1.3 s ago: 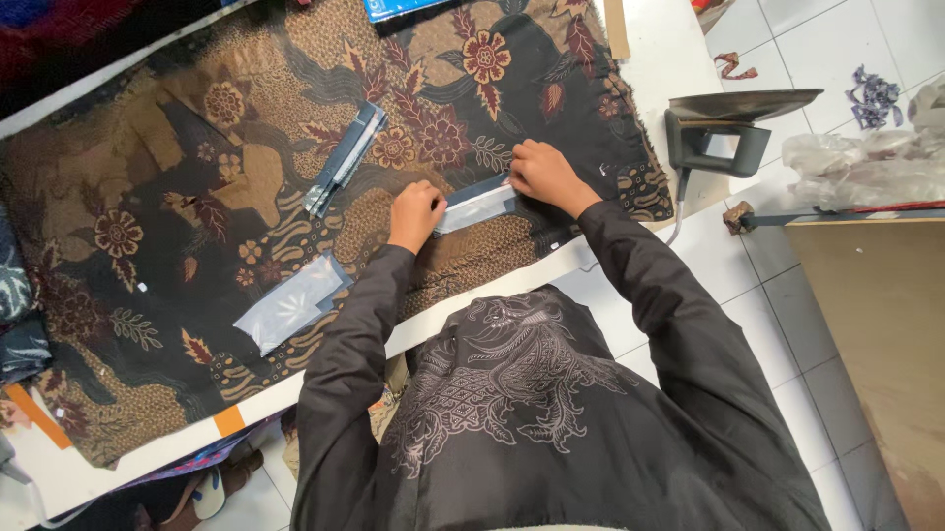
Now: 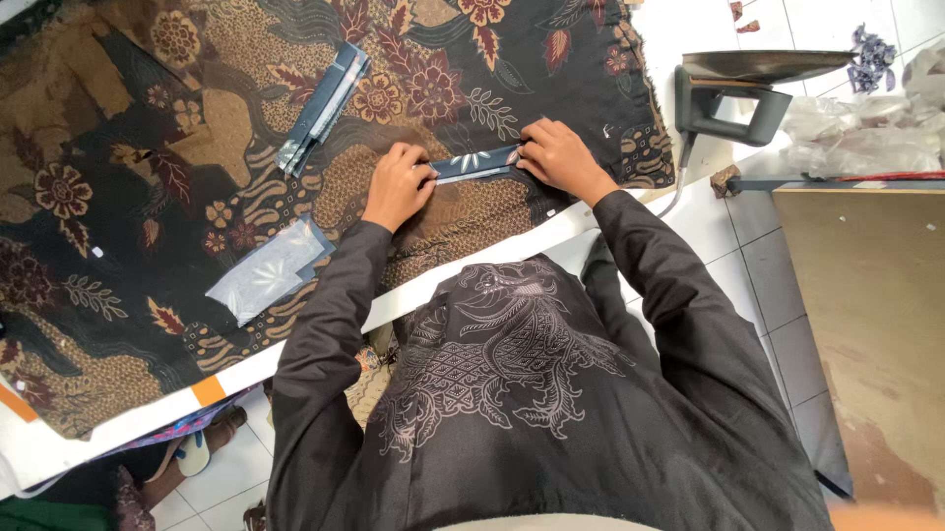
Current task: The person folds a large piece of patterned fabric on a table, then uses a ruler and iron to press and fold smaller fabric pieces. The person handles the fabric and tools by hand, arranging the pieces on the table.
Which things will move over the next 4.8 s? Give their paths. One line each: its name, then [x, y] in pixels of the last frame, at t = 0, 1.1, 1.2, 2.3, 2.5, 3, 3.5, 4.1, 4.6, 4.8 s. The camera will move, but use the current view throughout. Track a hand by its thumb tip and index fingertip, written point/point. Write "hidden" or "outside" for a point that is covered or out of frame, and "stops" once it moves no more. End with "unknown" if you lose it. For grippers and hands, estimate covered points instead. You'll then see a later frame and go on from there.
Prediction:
blue patterned fabric piece: [474, 165] [466, 182] [466, 182] [456, 176] [458, 177] stops
white ruler strip: hidden hidden [467, 181] [460, 159] [461, 160] [459, 159] [458, 159] [462, 162] [463, 164] hidden
left hand: [431, 181]/[428, 173] [419, 194]/[423, 180] [412, 190]/[421, 168] [419, 179]/[407, 152] [421, 178]/[409, 151] [420, 178]/[418, 146] [419, 176]/[420, 146] [421, 167]/[411, 167] [424, 172]/[414, 155] [421, 181]/[415, 178]
right hand: [522, 164]/[524, 152] [516, 174]/[509, 158] [520, 166]/[506, 150] [505, 171]/[502, 156] [507, 170]/[502, 155] [501, 155]/[493, 130] [501, 156]/[502, 138] [508, 156]/[514, 145] [511, 152]/[518, 144] [527, 158]/[523, 155]

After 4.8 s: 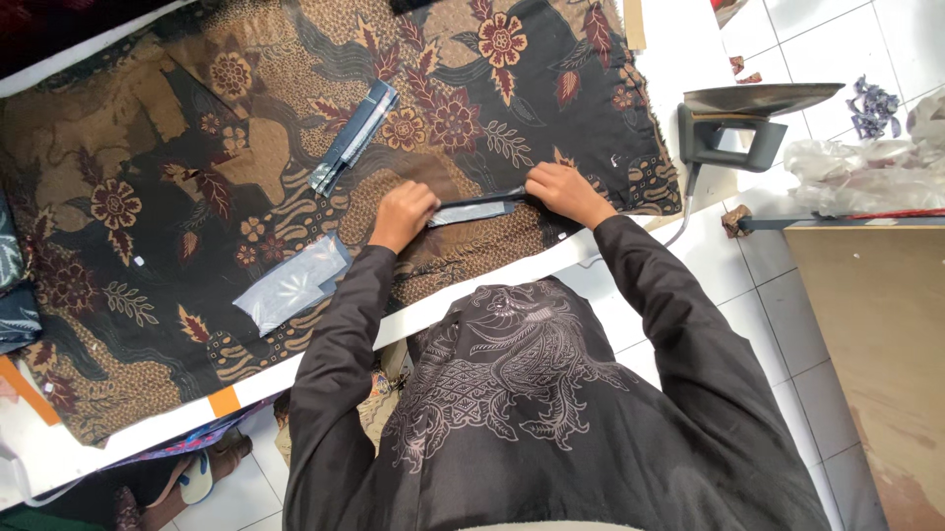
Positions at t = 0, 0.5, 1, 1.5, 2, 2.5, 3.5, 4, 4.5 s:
blue patterned fabric piece: [475, 207] [479, 198] [477, 199] [491, 191] [483, 192] [483, 194] [478, 191] stops
white ruler strip: hidden hidden hidden [492, 190] [486, 189] [484, 194] [283, 246] stops
left hand: [436, 207]/[430, 204] [426, 215]/[435, 205] [444, 205]/[435, 194] [461, 210]/[459, 203] [490, 222]/[467, 191] [497, 226]/[476, 193] [498, 225]/[476, 191] [468, 205]/[470, 178] [455, 199]/[484, 174]
right hand: [535, 189]/[532, 186] [543, 203]/[530, 189] [516, 189]/[522, 180] [522, 196]/[519, 185] [507, 215]/[506, 186] [413, 214]/[411, 202] [483, 207]/[478, 172] [527, 185]/[514, 170] [527, 189]/[518, 165]

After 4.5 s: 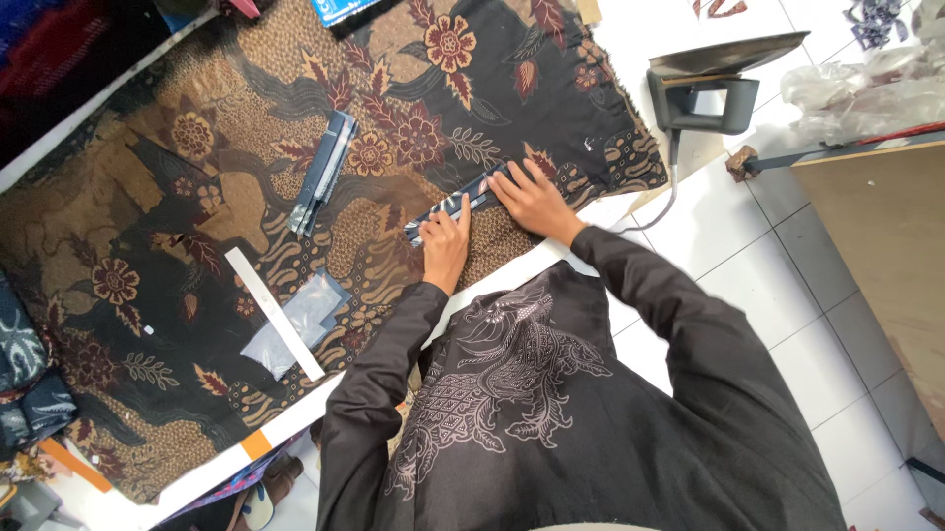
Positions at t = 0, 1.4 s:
blue patterned fabric piece: [459, 204] [437, 207]
gray electric iron: [715, 83] [556, 199]
right hand: [506, 198]/[492, 177] [528, 198]/[554, 177]

